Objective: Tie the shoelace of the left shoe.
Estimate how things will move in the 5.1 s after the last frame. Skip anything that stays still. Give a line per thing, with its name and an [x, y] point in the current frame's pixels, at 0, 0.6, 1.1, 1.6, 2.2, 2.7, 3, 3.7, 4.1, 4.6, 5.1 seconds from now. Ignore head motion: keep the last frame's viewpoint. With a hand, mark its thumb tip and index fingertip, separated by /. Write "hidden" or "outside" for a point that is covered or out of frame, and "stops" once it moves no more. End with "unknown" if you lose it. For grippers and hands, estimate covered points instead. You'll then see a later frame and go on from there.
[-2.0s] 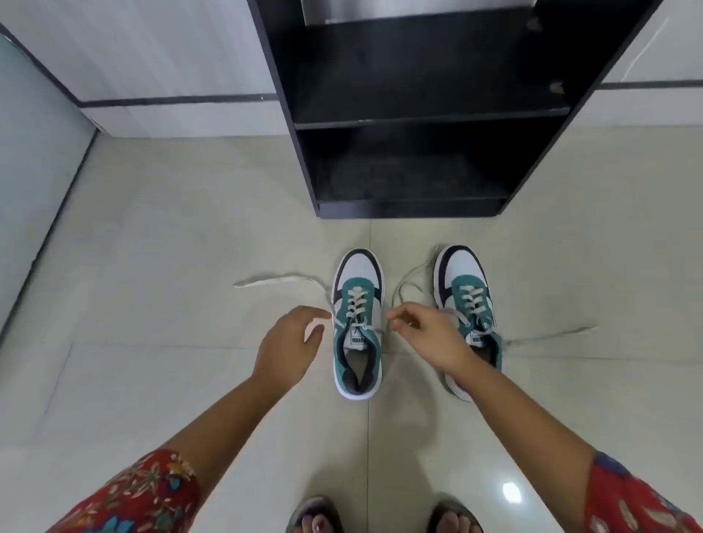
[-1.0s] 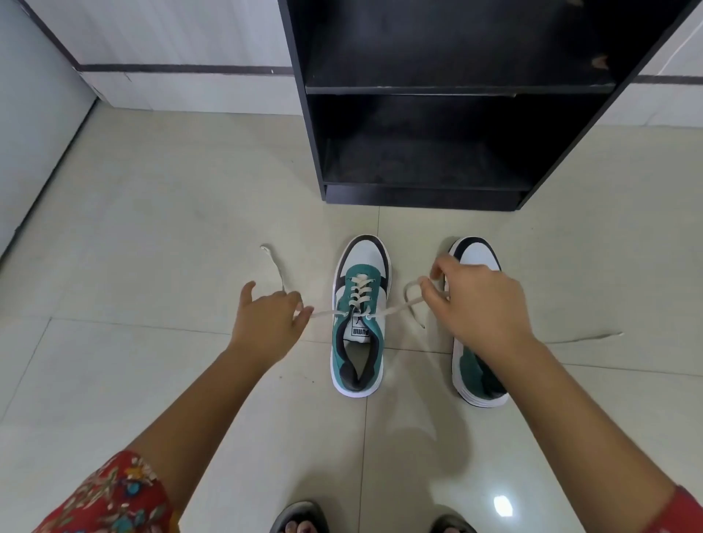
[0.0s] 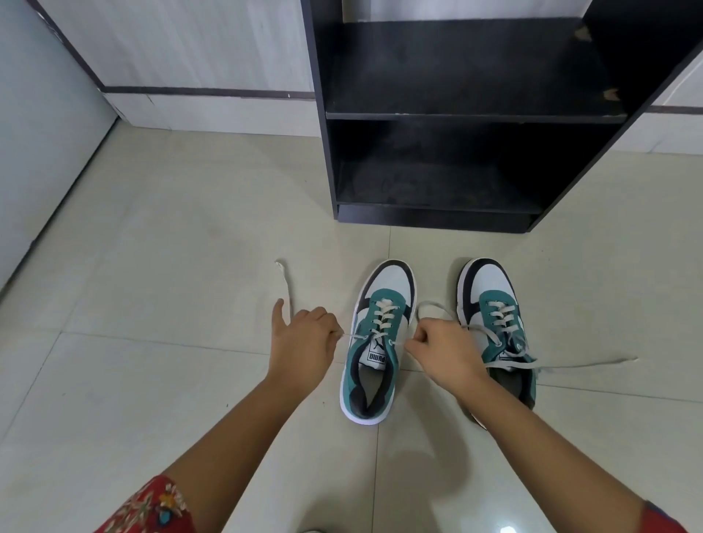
teal, white and black sneaker: [377, 342] [376, 341] [376, 342] [382, 341] [384, 346] [382, 354] stops
left hand: [332, 328]/[335, 335] [351, 328]/[337, 347] [355, 331]/[364, 334] [375, 290]/[394, 296] [352, 206]/[371, 223] [324, 203]/[315, 209] [368, 322]/[360, 352] [376, 296]/[381, 298] [378, 312]/[367, 333] [355, 303]/[361, 304] [341, 307]/[347, 312]
right hand: [408, 340]/[418, 350] [401, 331]/[417, 350] [397, 335]/[391, 341] [380, 307]/[383, 332] [422, 234]/[397, 242] [426, 211]/[417, 199] [399, 325]/[408, 356] [390, 327]/[385, 319] [378, 326]/[379, 324] [477, 291]/[496, 309] [407, 348]/[413, 361]

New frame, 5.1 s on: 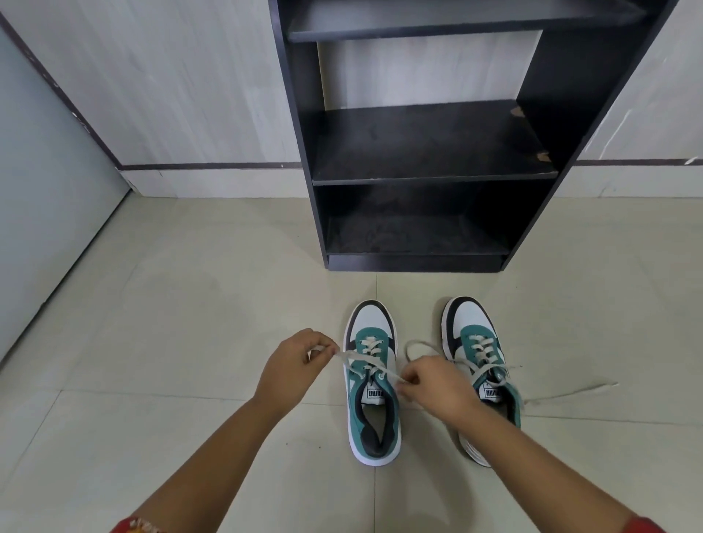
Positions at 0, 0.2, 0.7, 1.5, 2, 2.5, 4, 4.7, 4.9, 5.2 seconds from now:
left hand: [332, 346]/[338, 350] [308, 363]/[311, 370] [352, 373]/[354, 373] [334, 361]/[338, 372] [353, 341]/[372, 344] [368, 350]/[373, 350] [365, 367]/[363, 363] [322, 357]/[329, 360] [332, 356]/[340, 359] [321, 361]/[330, 359]
right hand: [395, 382]/[402, 395] [451, 362]/[453, 378] [386, 377]/[392, 384] [402, 364]/[404, 378] [383, 341]/[367, 341] [373, 356]/[373, 347] [371, 369]/[371, 390] [412, 375]/[421, 397] [408, 368]/[414, 387] [419, 370]/[426, 375]

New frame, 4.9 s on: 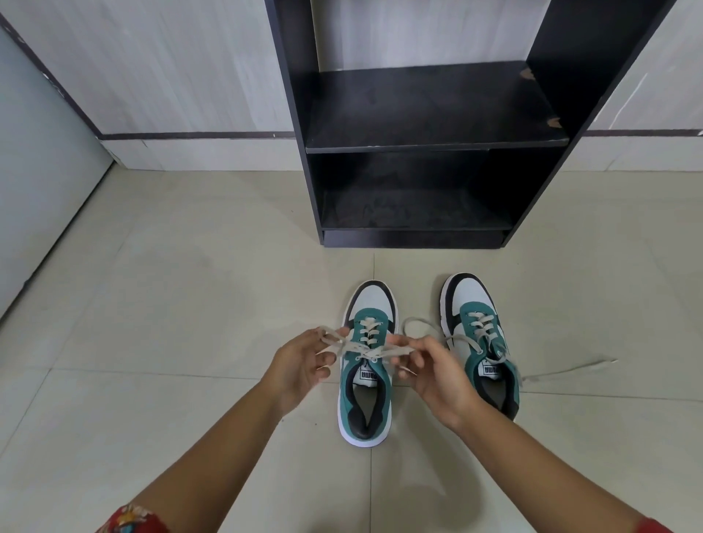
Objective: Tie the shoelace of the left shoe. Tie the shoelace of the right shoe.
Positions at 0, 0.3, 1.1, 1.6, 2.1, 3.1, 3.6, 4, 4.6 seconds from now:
teal, white and black sneaker: [367, 363] [370, 364] [362, 364] [320, 344] stops
teal, white and black sneaker: [479, 352] [479, 352] [479, 352] [479, 352] [462, 357] [432, 361] [435, 358] stops
left hand: [328, 335]/[335, 337] [316, 340]/[325, 338] [364, 383]/[349, 347] [302, 349]/[299, 324] [386, 361]/[402, 342] [415, 350]/[412, 349] [407, 336]/[409, 340] [397, 341]/[393, 346] [393, 351]/[394, 339]
right hand: [406, 346]/[412, 365] [417, 348]/[424, 353] [381, 394]/[382, 367] [456, 348]/[445, 340] [479, 386]/[484, 362] [449, 358]/[453, 364] [470, 355]/[474, 363] [486, 354]/[493, 367] [471, 371]/[471, 360]

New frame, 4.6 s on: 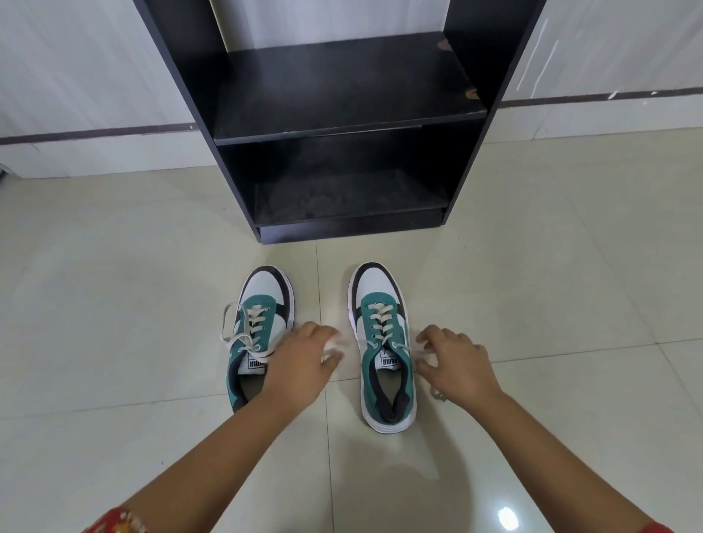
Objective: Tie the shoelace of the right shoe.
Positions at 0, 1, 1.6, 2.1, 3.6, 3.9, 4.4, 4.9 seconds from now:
left hand: [339, 347]/[340, 335] [360, 344]/[355, 343] [370, 336]/[381, 333] [353, 287]/[374, 302] [384, 324]/[384, 330] [370, 314]/[361, 327] [365, 315]/[360, 332] [358, 300]/[334, 326]
right hand: [418, 355]/[418, 343] [401, 339]/[403, 340] [390, 332]/[383, 334] [404, 305]/[392, 311] [376, 338]/[364, 347] [378, 355]/[375, 354] [378, 358]/[369, 325] [385, 332]/[392, 357]

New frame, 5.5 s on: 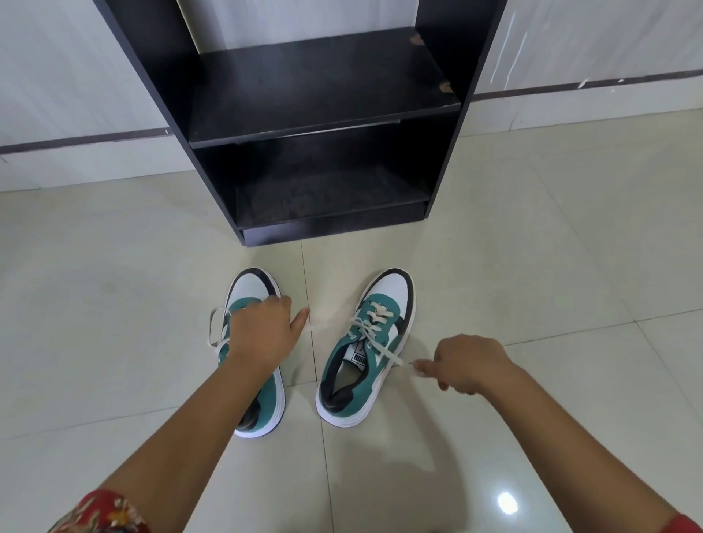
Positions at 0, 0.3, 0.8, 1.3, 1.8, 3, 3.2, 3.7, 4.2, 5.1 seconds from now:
left hand: [303, 304]/[283, 313] [347, 331]/[347, 320] [347, 354]/[345, 355] [324, 353]/[323, 346] [350, 345]/[347, 342] [343, 320]/[361, 310] [354, 332]/[367, 326] [364, 328]/[365, 331] [362, 328]/[362, 329] [360, 337]/[351, 335]
right hand: [417, 361]/[444, 383] [361, 349]/[388, 338] [370, 357]/[387, 327] [414, 364]/[418, 361] [396, 340]/[401, 350] [380, 324]/[359, 320] [382, 329]/[382, 321] [372, 328]/[363, 328] [377, 317]/[376, 325] [362, 334]/[374, 358]

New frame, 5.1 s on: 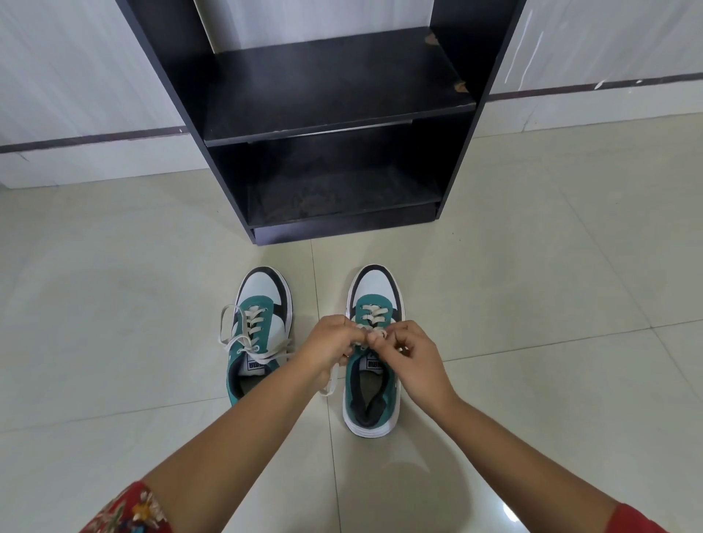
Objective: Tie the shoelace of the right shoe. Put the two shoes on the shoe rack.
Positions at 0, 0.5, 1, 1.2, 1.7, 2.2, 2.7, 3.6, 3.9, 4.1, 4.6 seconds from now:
teal, white and black sneaker: [260, 347] [260, 347] [260, 347] [260, 347] [260, 347] [260, 347] [257, 351] [287, 327] [178, 152] outside outside
teal, white and black sneaker: [373, 351] [373, 350] [374, 351] [373, 352] [373, 353] [373, 353] [372, 353] [364, 315] [387, 121] outside outside
left hand: [371, 338]/[362, 335] [345, 328]/[341, 341] [330, 331]/[327, 344] [327, 328]/[324, 338] [324, 330]/[334, 346] [327, 336]/[340, 347] [286, 425]/[254, 381] [286, 416]/[271, 407] [128, 402]/[59, 382] unknown
right hand: [372, 335]/[384, 359] [409, 353]/[404, 369] [418, 348]/[423, 360] [412, 340]/[423, 349] [428, 346]/[440, 352] [421, 334]/[422, 346] [394, 425]/[386, 387] [378, 398]/[398, 384] [474, 356]/[532, 297] unknown

